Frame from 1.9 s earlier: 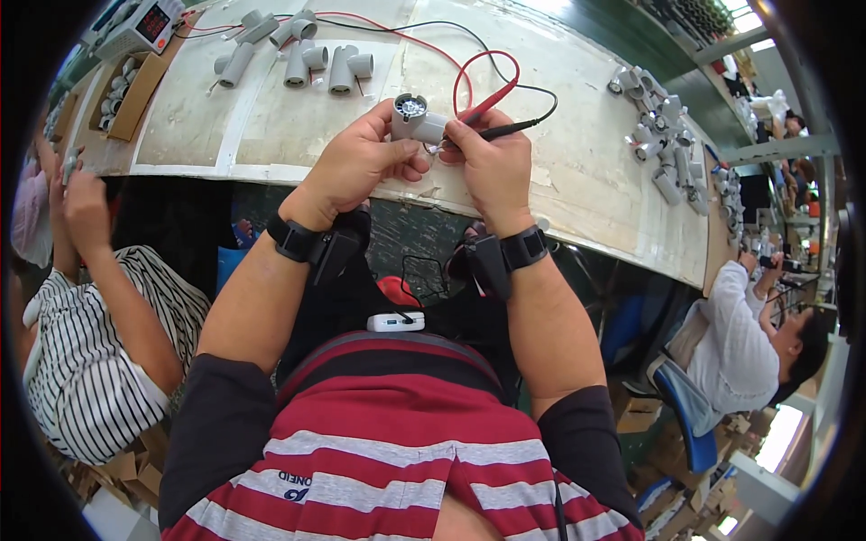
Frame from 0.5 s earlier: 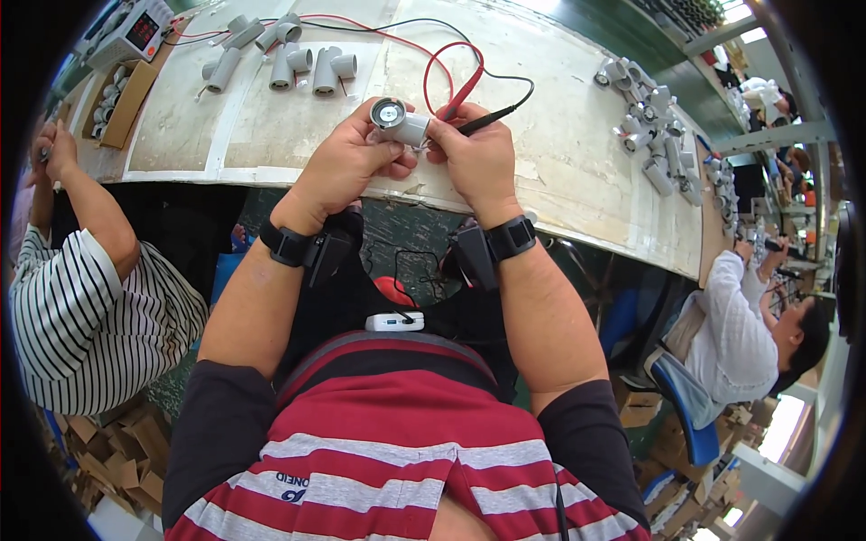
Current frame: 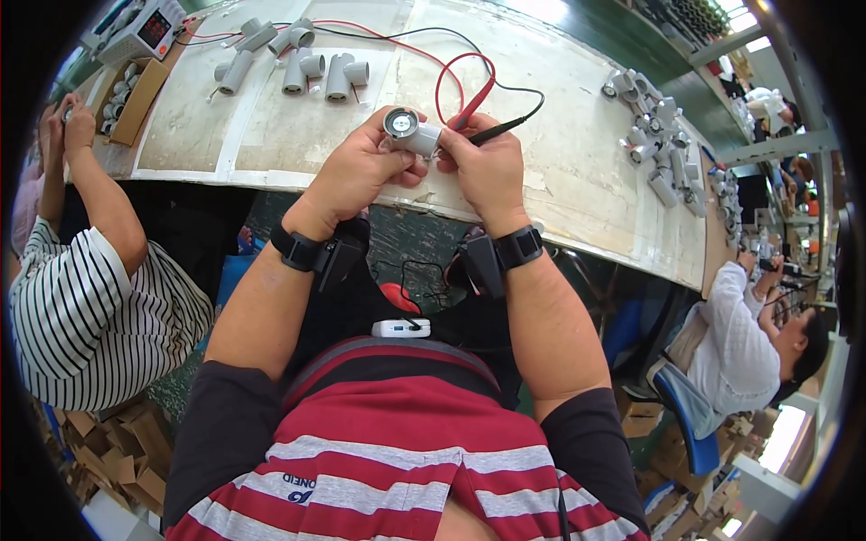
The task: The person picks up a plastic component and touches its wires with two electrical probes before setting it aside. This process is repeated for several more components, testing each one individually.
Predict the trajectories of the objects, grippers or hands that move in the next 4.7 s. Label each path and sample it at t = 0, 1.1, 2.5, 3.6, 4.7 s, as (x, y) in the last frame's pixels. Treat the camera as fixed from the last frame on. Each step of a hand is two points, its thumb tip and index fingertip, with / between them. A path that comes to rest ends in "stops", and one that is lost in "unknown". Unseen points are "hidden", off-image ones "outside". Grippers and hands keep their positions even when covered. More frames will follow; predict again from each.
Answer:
red and black test probes: (470, 128) (517, 130) (549, 140) (493, 129) (515, 130)
gray T-shaped plastic component: (411, 133) (384, 80) (390, 75) stops
left hand: (413, 156)/(424, 123) (389, 93)/(371, 53) (427, 131)/(418, 116) (420, 136)/(417, 123) (428, 132)/(412, 126)
right hand: (443, 131)/(443, 130) (487, 135)/(488, 138) (516, 133)/(511, 137) (475, 130)/(476, 131) (491, 121)/(491, 119)

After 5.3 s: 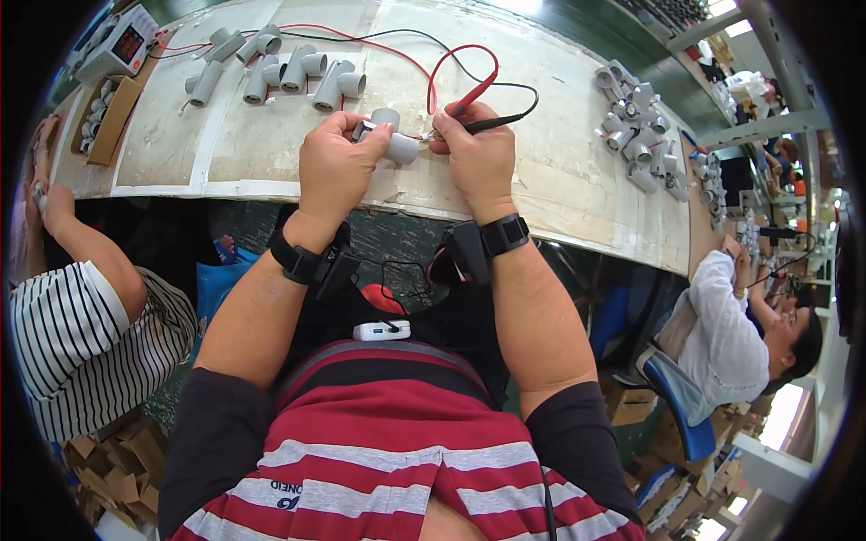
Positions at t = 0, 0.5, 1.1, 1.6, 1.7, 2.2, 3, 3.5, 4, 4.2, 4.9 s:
red and black test probes: (467, 118) (462, 116) (463, 114) (469, 113) (452, 111) (487, 108) (489, 103) (512, 113) (489, 121) (474, 114) (454, 111)
gray T-shaped plastic component: (388, 137) (382, 129) (399, 104) (421, 105) (403, 105) (366, 97) (296, 86) stops
gray T-shaped plastic component: hidden hidden hidden hidden hidden hidden hidden (569, 134) (400, 147) (387, 136) (384, 127)
left hand: (391, 126)/(373, 132) (393, 126)/(357, 105) (413, 119)/(383, 85) (410, 114)/(399, 76) (397, 117)/(389, 81) (361, 110)/(366, 78) (630, 158)/(639, 146) (536, 142)/(538, 93) (388, 156)/(392, 126) (382, 151)/(381, 126) (383, 145)/(378, 117)
right hand: (439, 115)/(441, 116) (436, 113)/(437, 116) (436, 113)/(435, 117) (440, 113)/(439, 117) (432, 111)/(431, 116) (459, 109)/(457, 111) (502, 108)/(480, 97) (491, 114)/(489, 108) (463, 115)/(462, 114) (447, 110)/(447, 110) (425, 113)/(426, 114)

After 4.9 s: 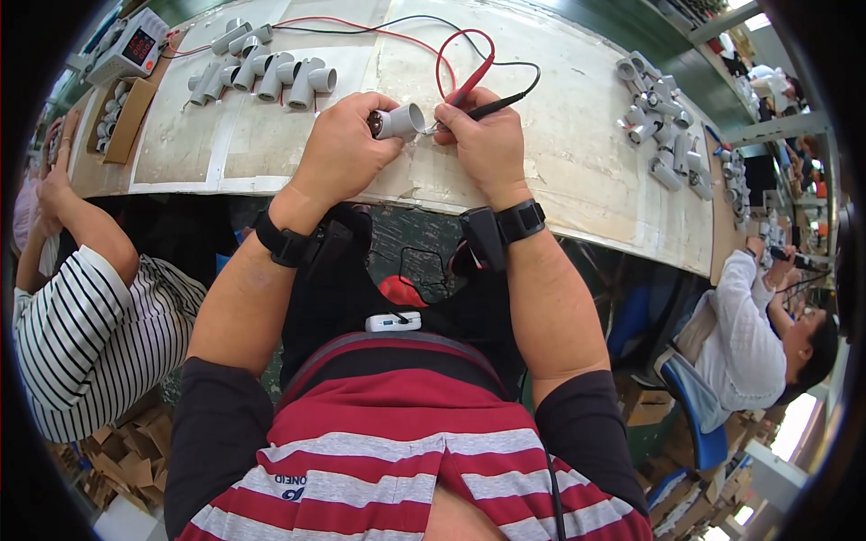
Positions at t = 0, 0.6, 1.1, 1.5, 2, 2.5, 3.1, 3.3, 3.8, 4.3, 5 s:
red and black test probes: (470, 104) (465, 100) (467, 102) (472, 99) (477, 94) hidden hidden hidden (526, 117) (495, 119) (490, 125)
gray T-shaped plastic component: (396, 122) (403, 108) (402, 107) (400, 106) (387, 85) (352, 71) stops
gray T-shaped plastic component: hidden hidden hidden hidden hidden (666, 147) (649, 114) (647, 81) (414, 111) (426, 115) (423, 121)
left hand: (398, 139)/(392, 111) (410, 128)/(389, 87) (413, 128)/(394, 80) (411, 127)/(391, 79) (377, 93)/(363, 59) (608, 118)/(614, 98) (613, 120)/(617, 104) (615, 91)/(619, 70) (423, 120)/(419, 80) (435, 141)/(433, 95) (434, 145)/(430, 101)

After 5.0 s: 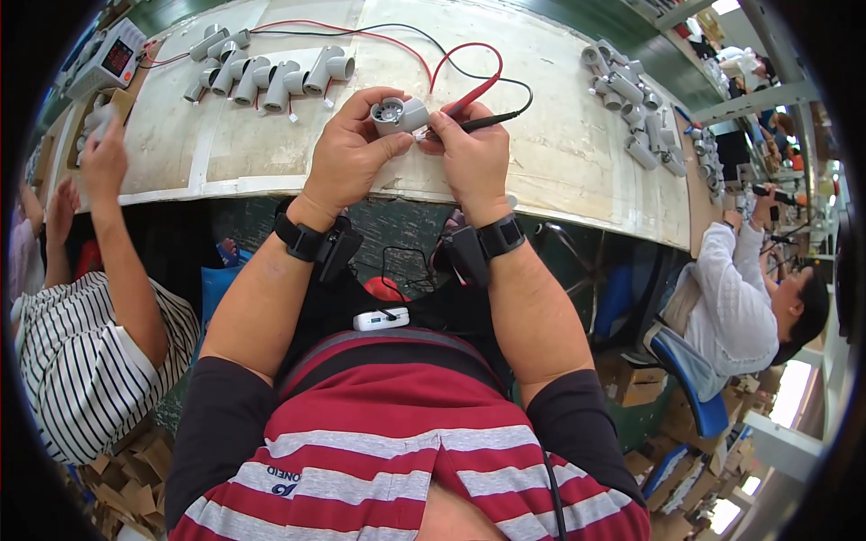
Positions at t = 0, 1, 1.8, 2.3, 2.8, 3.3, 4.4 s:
red and black test probes: (464, 116) (467, 120) (442, 115) (464, 117) (483, 114) (466, 105) (443, 113)
gray T-shaped plastic component: (399, 115) (393, 112) (389, 116) (410, 116) (412, 123) (411, 120) (370, 129)
left hand: (410, 139)/(404, 96) (407, 134)/(400, 94) (389, 130)/(388, 100) (411, 122)/(406, 99) (408, 130)/(408, 102) (411, 126)/(405, 101) (373, 151)/(372, 112)
right hand: (436, 113)/(436, 114) (438, 115)/(441, 115) (423, 116)/(425, 122) (434, 117)/(437, 119) (452, 110)/(451, 109) (438, 104)/(437, 107) (420, 112)/(417, 114)

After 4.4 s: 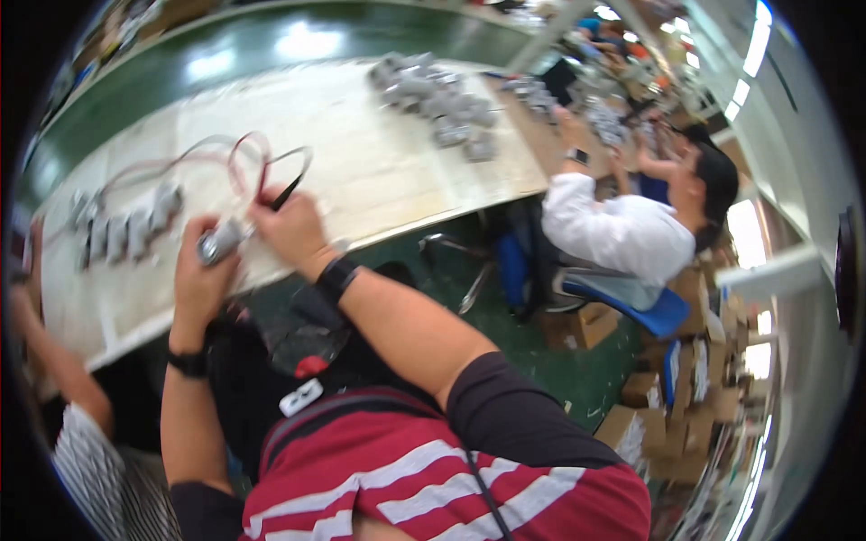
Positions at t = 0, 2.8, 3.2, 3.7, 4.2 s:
red and black test probes: (271, 197) hidden (326, 160) (309, 220) (285, 178)
gray T-shaped plastic component: (219, 242) hidden (134, 228) stops
gray T-shaped plastic component: hidden (496, 131) (220, 185) (219, 207) (218, 226)
left hand: (231, 258)/(215, 225) (466, 145)/(472, 112) (228, 190)/(215, 156) (131, 108)/(121, 92) (231, 232)/(218, 196)
right hand: (251, 207)/(251, 210) (270, 195)/(264, 178) (302, 174)/(302, 179) (284, 229)/(283, 222) (264, 183)/(264, 184)

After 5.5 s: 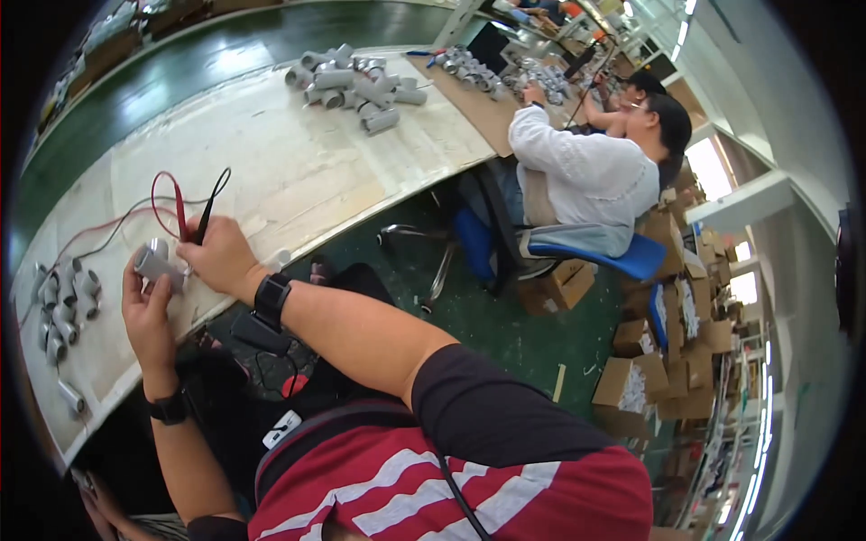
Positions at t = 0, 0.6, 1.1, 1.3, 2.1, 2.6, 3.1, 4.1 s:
red and black test probes: (192, 231) (192, 230) (224, 198) (218, 208) hidden hidden hidden (223, 208)
gray T-shaped plastic component: (158, 268) (159, 268) (180, 232) (165, 247) (129, 269) (108, 285) stops
gray T-shaped plastic component: hidden hidden hidden hidden hidden (382, 74) (252, 198) (177, 254)
left hand: (161, 279)/(144, 248) (168, 281)/(149, 246) (183, 259)/(157, 235) (178, 257)/(151, 241) (376, 138)/(397, 109) (375, 102)/(388, 85) (273, 210)/(263, 148) (203, 262)/(172, 234)
right hand: (182, 247)/(184, 245) (187, 242)/(188, 240) (193, 233)/(197, 240) (197, 234)/(203, 241) (224, 230)/(216, 209) (251, 198)/(239, 183) (229, 210)/(229, 211) (203, 225)/(206, 225)

